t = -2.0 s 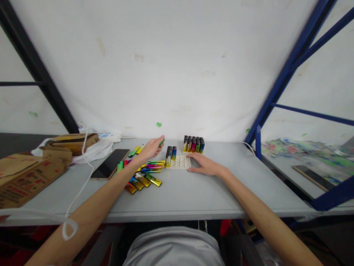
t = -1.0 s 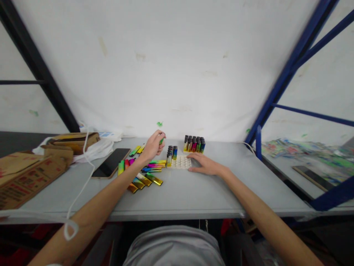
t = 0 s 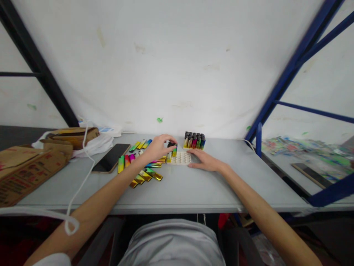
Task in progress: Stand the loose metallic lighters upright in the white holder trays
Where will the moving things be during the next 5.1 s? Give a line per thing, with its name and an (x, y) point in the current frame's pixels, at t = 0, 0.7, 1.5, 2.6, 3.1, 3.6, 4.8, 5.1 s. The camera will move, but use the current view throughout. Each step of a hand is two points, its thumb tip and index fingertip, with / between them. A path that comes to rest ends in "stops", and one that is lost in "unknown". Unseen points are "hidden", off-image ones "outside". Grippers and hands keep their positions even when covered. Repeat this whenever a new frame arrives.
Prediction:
blue and gold metallic lighter: (147, 144) (147, 144) (148, 142) (164, 139) (164, 142) (163, 138) (174, 153) (174, 153)
left hand: (176, 147)/(177, 145) (177, 149)/(178, 149) (151, 146)/(149, 146) (167, 133)/(168, 136) (166, 138)/(164, 145) (165, 131)/(166, 137) (177, 152)/(177, 151) (177, 153)/(177, 151)

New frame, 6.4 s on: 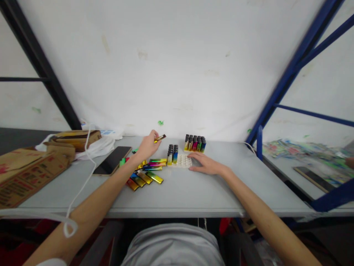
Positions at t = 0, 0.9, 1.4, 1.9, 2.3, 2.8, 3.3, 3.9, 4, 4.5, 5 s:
silver and gold metallic lighter: (159, 139) (167, 145) (163, 139) (176, 152) (176, 157) stops
left hand: (161, 142)/(160, 138) (168, 141)/(165, 148) (166, 132)/(166, 140) (181, 147)/(180, 147) (177, 154)/(177, 153) (174, 156)/(177, 156) (177, 158)/(179, 159) (153, 163)/(156, 152) (147, 173)/(151, 159) (151, 167)/(155, 156) (159, 152)/(160, 151)

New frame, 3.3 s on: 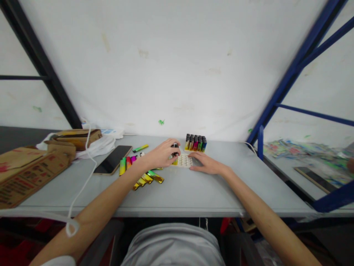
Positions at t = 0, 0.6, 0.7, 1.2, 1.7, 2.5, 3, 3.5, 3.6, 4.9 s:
green and gold metallic lighter: hidden hidden hidden hidden hidden (171, 132) (164, 128) (168, 135) (166, 136) (166, 142)
left hand: (178, 157)/(179, 158) (153, 162)/(156, 151) (147, 173)/(151, 158) (151, 166)/(156, 156) (159, 152)/(160, 151) (175, 128)/(173, 130) (170, 128)/(170, 130) (172, 132)/(173, 133) (171, 132)/(172, 134) (172, 141)/(166, 148)

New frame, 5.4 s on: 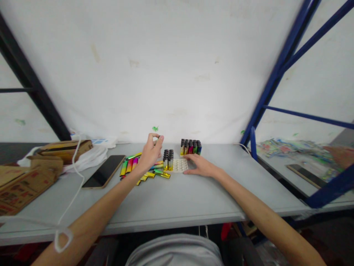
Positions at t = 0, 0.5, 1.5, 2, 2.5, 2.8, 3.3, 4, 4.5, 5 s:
green and gold metallic lighter: (155, 143) (162, 142) (175, 154) (175, 153) (176, 154) stops
pink and gold metallic lighter: hidden hidden hidden hidden hidden hidden (154, 163) (155, 160) (157, 146) (156, 143)
left hand: (164, 137)/(160, 139) (164, 131)/(166, 142) (177, 152)/(176, 151) (181, 152)/(178, 150) (181, 150)/(177, 148) (180, 152)/(176, 150) (171, 139)/(172, 144) (158, 161)/(155, 162) (162, 146)/(159, 147) (162, 141)/(161, 144)

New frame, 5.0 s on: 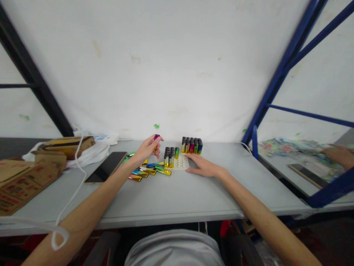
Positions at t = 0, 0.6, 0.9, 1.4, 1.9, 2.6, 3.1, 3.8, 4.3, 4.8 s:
pink and gold metallic lighter: (157, 140) (156, 149) (157, 148) (157, 147) (159, 144) (176, 154) stops
green and gold metallic lighter: (133, 154) (133, 154) (133, 154) (133, 154) (133, 154) (133, 154) (133, 154) (139, 147) (142, 143) (157, 143)
left hand: (163, 138)/(163, 141) (159, 145)/(156, 152) (160, 145)/(157, 151) (159, 144)/(156, 151) (164, 138)/(163, 141) (178, 151)/(178, 150) (179, 153)/(179, 154) unknown

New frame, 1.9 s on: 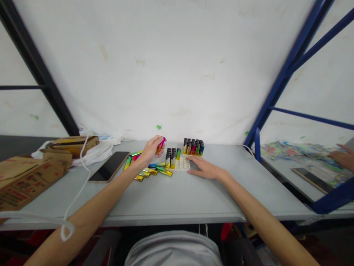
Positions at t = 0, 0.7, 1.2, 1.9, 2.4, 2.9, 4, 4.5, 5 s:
pink and gold metallic lighter: (161, 145) (178, 155) stops
green and gold metallic lighter: (137, 154) (137, 154) (137, 154) (142, 148) (145, 144) (160, 144) (157, 147) (158, 144) (179, 148)
left hand: (166, 139)/(165, 142) (180, 152)/(180, 151) (181, 154)/(180, 156) unknown

